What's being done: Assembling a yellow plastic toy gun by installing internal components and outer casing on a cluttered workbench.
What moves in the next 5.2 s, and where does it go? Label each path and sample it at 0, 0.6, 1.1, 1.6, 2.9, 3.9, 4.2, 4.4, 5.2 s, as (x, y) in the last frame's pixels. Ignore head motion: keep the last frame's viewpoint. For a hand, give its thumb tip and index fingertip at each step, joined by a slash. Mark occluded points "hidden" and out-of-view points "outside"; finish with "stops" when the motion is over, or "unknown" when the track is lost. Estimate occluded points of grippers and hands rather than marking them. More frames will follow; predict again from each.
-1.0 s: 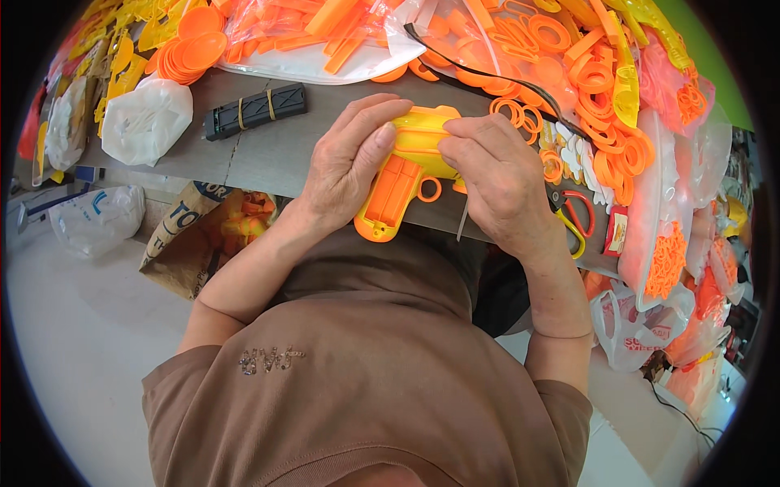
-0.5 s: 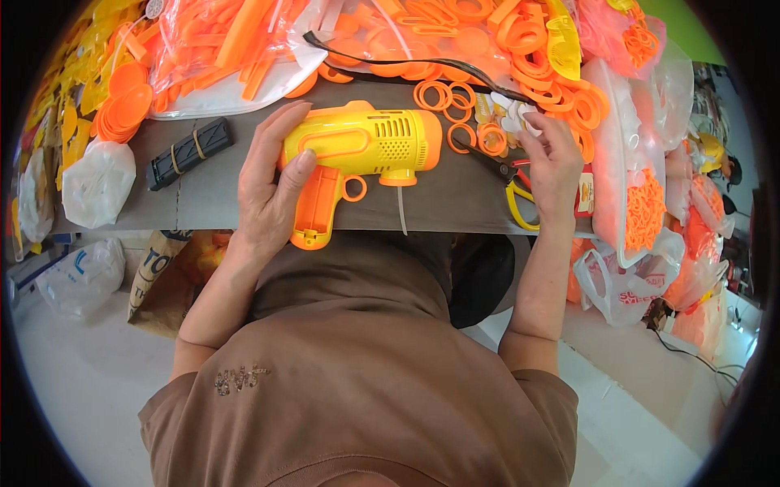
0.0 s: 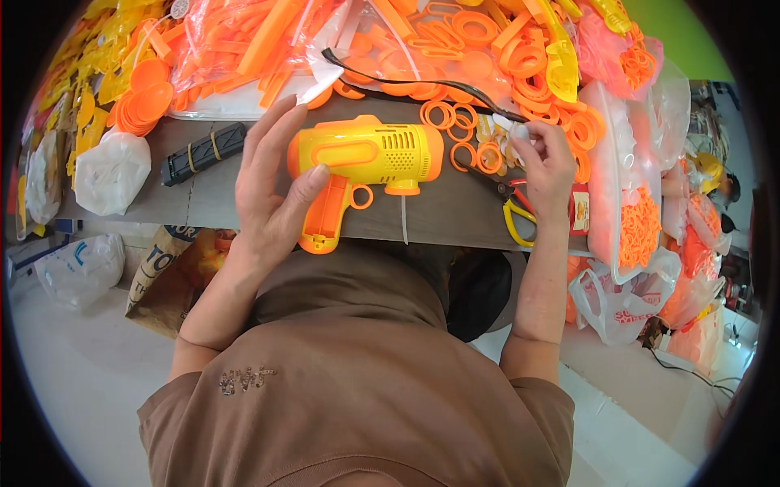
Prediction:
oval BUBBLE sticker label: (519, 131) (432, 161) (400, 215) (380, 220) (378, 152) (351, 159) (351, 154) (351, 154) (342, 145)
left hand: (323, 164)/(305, 109) (403, 173)/(406, 176) (397, 233)/(388, 229) (361, 200)/(364, 221) (315, 184)/(322, 157) (309, 188)/(335, 160) (308, 187)/(335, 159) (309, 188)/(336, 158) (322, 178)/(304, 132)
right hand: (521, 141)/(524, 129) (459, 176)/(428, 124) (408, 205)/(403, 178) (386, 235)/(401, 195) (398, 161)/(388, 112) (377, 172)/(380, 142) (376, 161)/(379, 137) (375, 162)/(379, 138) (403, 176)/(424, 121)

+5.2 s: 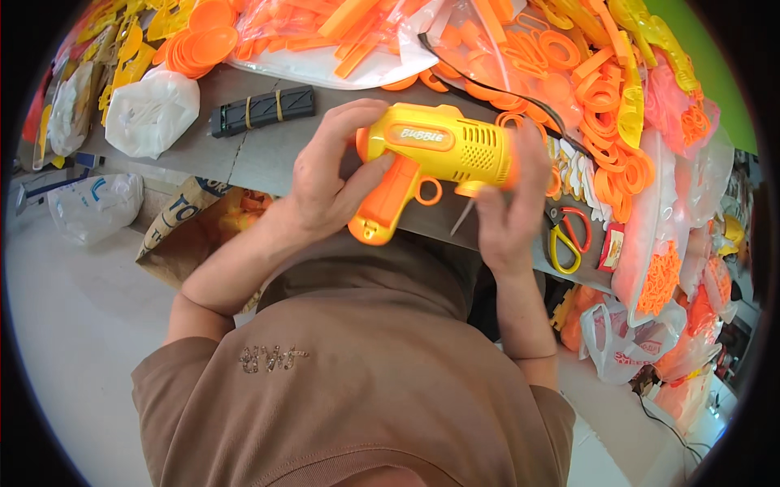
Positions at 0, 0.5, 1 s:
yellow and orange toy bubble gun: (429, 151) (458, 169) (448, 170)
left hand: (391, 163)/(386, 113) (338, 120)/(344, 83) (416, 190)/(443, 153)
right hand: (476, 181)/(507, 132) (366, 181)/(360, 140) (539, 79)/(539, 69)

